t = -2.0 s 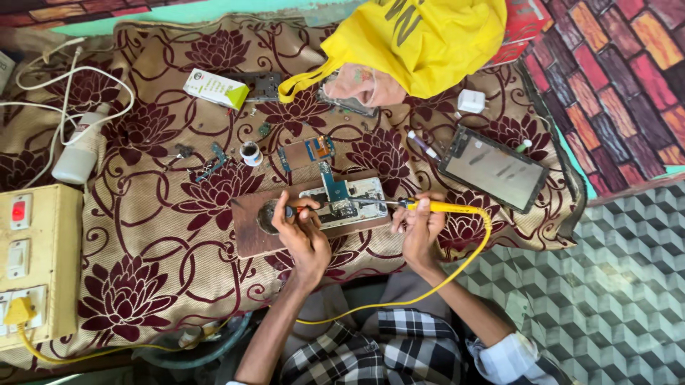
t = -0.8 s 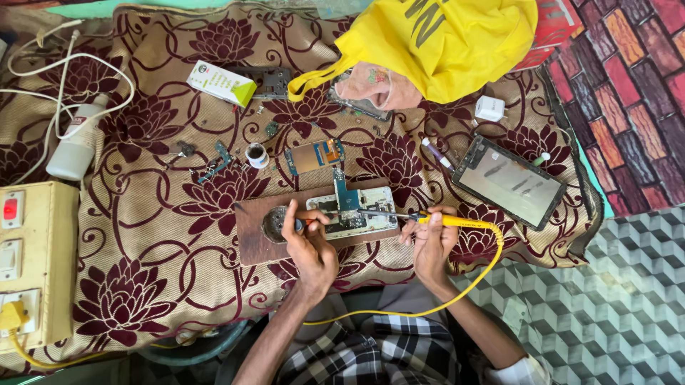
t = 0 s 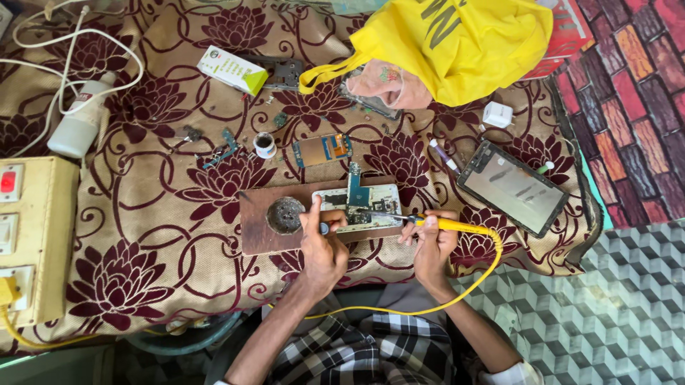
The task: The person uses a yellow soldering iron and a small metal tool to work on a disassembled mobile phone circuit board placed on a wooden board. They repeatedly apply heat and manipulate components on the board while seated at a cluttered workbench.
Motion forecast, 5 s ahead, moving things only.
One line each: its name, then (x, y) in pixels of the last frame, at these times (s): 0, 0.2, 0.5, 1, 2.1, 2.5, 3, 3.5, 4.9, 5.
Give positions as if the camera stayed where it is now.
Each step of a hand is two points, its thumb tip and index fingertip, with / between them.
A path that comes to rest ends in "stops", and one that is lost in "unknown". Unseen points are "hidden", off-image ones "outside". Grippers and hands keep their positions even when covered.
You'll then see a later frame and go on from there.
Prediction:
small screwdriver with orange and grey handle: (329, 226) (328, 228) (332, 233) (336, 234) (325, 231) (335, 234) (349, 247) (341, 238) (320, 229) (321, 231)
left hand: (328, 232)/(315, 195) (326, 234)/(318, 197) (330, 235)/(324, 204) (336, 227)/(342, 205) (329, 225)/(336, 224) (336, 226)/(345, 223) (345, 246)/(359, 232) (338, 234)/(349, 226) (327, 225)/(331, 220) (327, 234)/(331, 226)
right hand: (433, 219)/(427, 215) (428, 220)/(423, 216) (423, 219)/(419, 215) (443, 220)/(435, 222) (433, 224)/(429, 223) (444, 224)/(434, 221) (435, 229)/(428, 223) (443, 223)/(433, 221) (433, 226)/(430, 229) (433, 226)/(431, 228)

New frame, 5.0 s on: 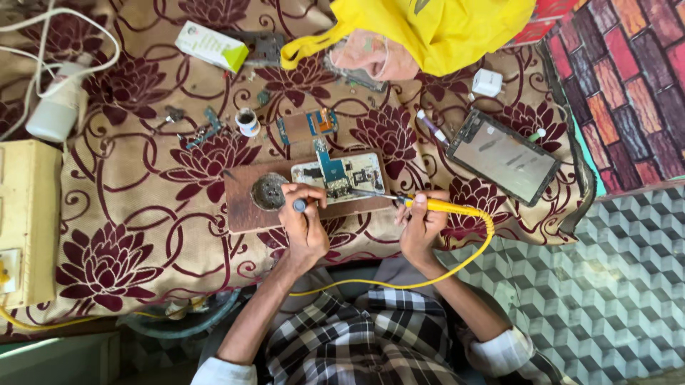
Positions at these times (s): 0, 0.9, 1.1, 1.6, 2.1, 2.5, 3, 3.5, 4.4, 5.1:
yellow soldering iron: (423, 203) (426, 204) (428, 204) (431, 202) (431, 204) (430, 204) (428, 204) (425, 204) (418, 195) (452, 233)
small screwdriver with orange and grey handle: (305, 203) (315, 208) (313, 208) (324, 210) (307, 202) (300, 199) (300, 198) (301, 198) (277, 269) hidden
left hand: (311, 205)/(316, 198) (321, 202)/(328, 204) (318, 208)/(325, 204) (325, 207)/(334, 207) (313, 198)/(319, 196) (304, 197)/(313, 193) (306, 193)/(313, 194) (307, 193)/(309, 197) (276, 256)/(275, 259) (303, 219)/(242, 199)
right hand: (420, 196)/(419, 199) (423, 197)/(420, 199) (425, 198)/(421, 200) (432, 195)/(423, 197) (429, 195)/(423, 197) (431, 196)/(423, 198) (428, 196)/(423, 198) (424, 196)/(420, 198) (421, 192)/(418, 186) (460, 227)/(453, 218)

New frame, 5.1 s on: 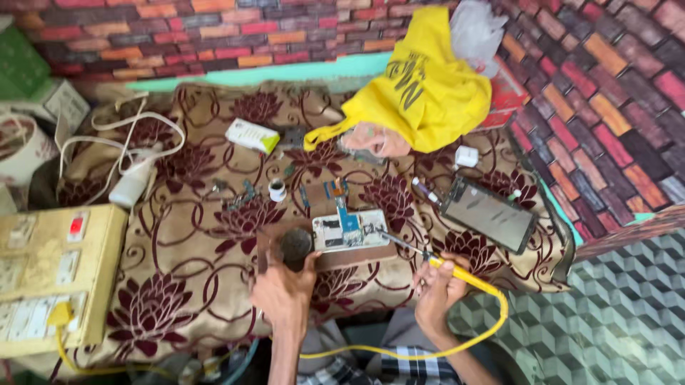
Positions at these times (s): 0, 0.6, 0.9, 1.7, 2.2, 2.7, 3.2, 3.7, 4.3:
yellow soldering iron: (444, 266) (423, 301) (432, 320) (442, 315) (432, 308) (429, 297) (429, 312) (420, 308) (453, 232)
round metal tin: (293, 246) (344, 240) (366, 254) (362, 272) (353, 274) (351, 284) (352, 281) (348, 280) (296, 241)
left hand: (317, 254)/(269, 236) (352, 256)/(320, 233) (360, 269)/(345, 247) (348, 288)/(346, 271) (342, 288)/(340, 275) (349, 290)/(331, 280) (348, 293)/(336, 280) (346, 284)/(329, 274) (322, 250)/(268, 229)
right hand: (450, 260)/(444, 254) (418, 306)/(423, 288) (423, 322)/(430, 304) (436, 307)/(438, 302) (424, 303)/(419, 308) (425, 286)/(418, 291) (428, 308)/(439, 303) (420, 300)/(419, 298) (461, 230)/(450, 220)

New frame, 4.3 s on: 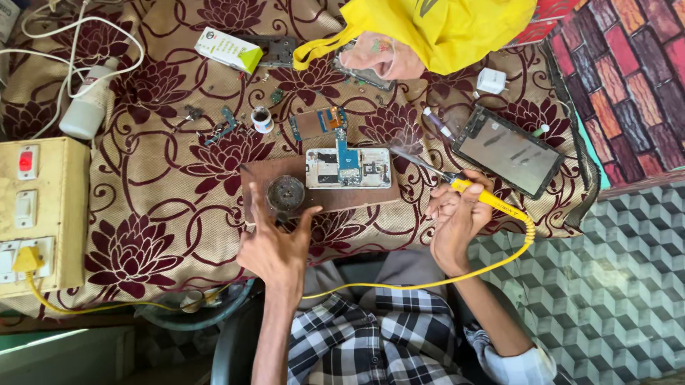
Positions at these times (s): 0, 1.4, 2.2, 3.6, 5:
yellow soldering iron: (468, 189) (447, 175) (439, 178) (441, 192) (438, 194)
small screwdriver with orange and grey handle: (260, 226) (330, 220) (313, 174) (311, 185) (316, 197)
opened white phone with blue circuit board: (348, 168) (356, 186) (362, 175) (355, 169) (349, 176)
left hand: (315, 208)/(250, 185) (339, 220)/(333, 204) (326, 172)/(330, 177) (316, 183)/(320, 183) (315, 186)/(324, 187)
right hand: (478, 188)/(465, 175) (451, 174)/(442, 164) (446, 174)/(433, 169) (449, 180)/(442, 187) (447, 184)/(439, 190)

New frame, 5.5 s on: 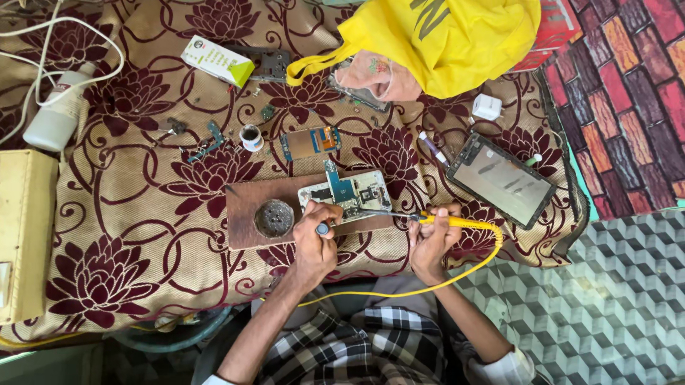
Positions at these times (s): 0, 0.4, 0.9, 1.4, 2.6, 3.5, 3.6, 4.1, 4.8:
yellow soldering iron: (436, 220) (430, 218) (429, 222) (426, 218) (431, 217) (440, 219) (444, 222) (440, 224) (426, 327)
small screwdriver with orange and grey handle: (324, 227) (331, 229) (326, 230) (330, 234) (335, 233) (325, 237) (312, 247) (244, 254) hidden
round metal tin: (274, 218) (274, 218) (274, 218) (274, 218) (274, 218) (274, 218) (274, 218) (274, 218) (348, 255)
left hand: (326, 215)/(332, 213) (339, 219)/(337, 218) (330, 225)/(333, 216) (339, 225)/(338, 220) (342, 228)/(342, 221) (331, 228)/(339, 225) (320, 248)/(322, 232) (299, 255)/(222, 247) (361, 284)/(324, 258)
right hand: (443, 210)/(436, 215) (438, 211)/(429, 215) (433, 209)/(432, 219) (434, 208)/(428, 215) (434, 207)/(430, 214) (450, 214)/(439, 218) (453, 210)/(442, 214) (449, 220)/(440, 214) (416, 334)/(431, 309)

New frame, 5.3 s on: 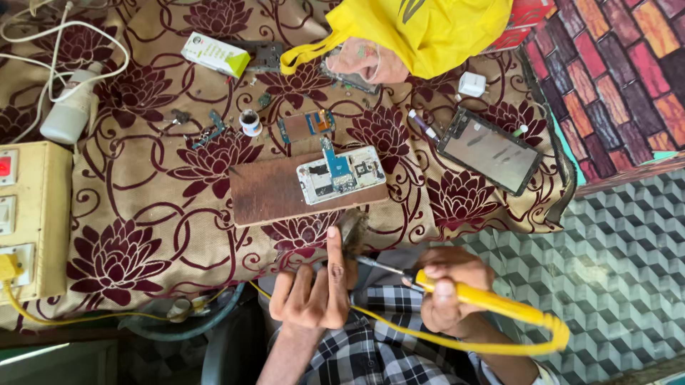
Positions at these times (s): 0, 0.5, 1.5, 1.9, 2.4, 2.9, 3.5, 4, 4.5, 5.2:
yellow soldering iron: (441, 287) (428, 280) (426, 260) (447, 203) (436, 176) (431, 176) (434, 178) (433, 178) (431, 178) (422, 179)
small screwdriver with orange and grey handle: hidden hidden hidden hidden (250, 206) (305, 180) (307, 184) (293, 188) (303, 178) (302, 178)
round metal tin: (350, 229) (341, 230) (335, 234) (283, 197) (275, 184) stops
left hand: (333, 249)/(331, 227) (319, 248)/(326, 237) (320, 251)/(313, 239) (303, 209)/(258, 194) (279, 193)/(233, 191) (312, 181)/(291, 160) (308, 188)/(297, 162) (297, 196)/(290, 166) (306, 188)/(296, 159) (307, 182)/(292, 154)
right hand: (446, 284)/(440, 269) (424, 267)/(432, 263) (427, 245)/(420, 246) (464, 203)/(446, 192) (442, 175)/(430, 167) (440, 174)/(425, 168) (442, 175)/(427, 169) (442, 175)/(426, 170) (438, 172)/(423, 171) (428, 170)/(416, 174)

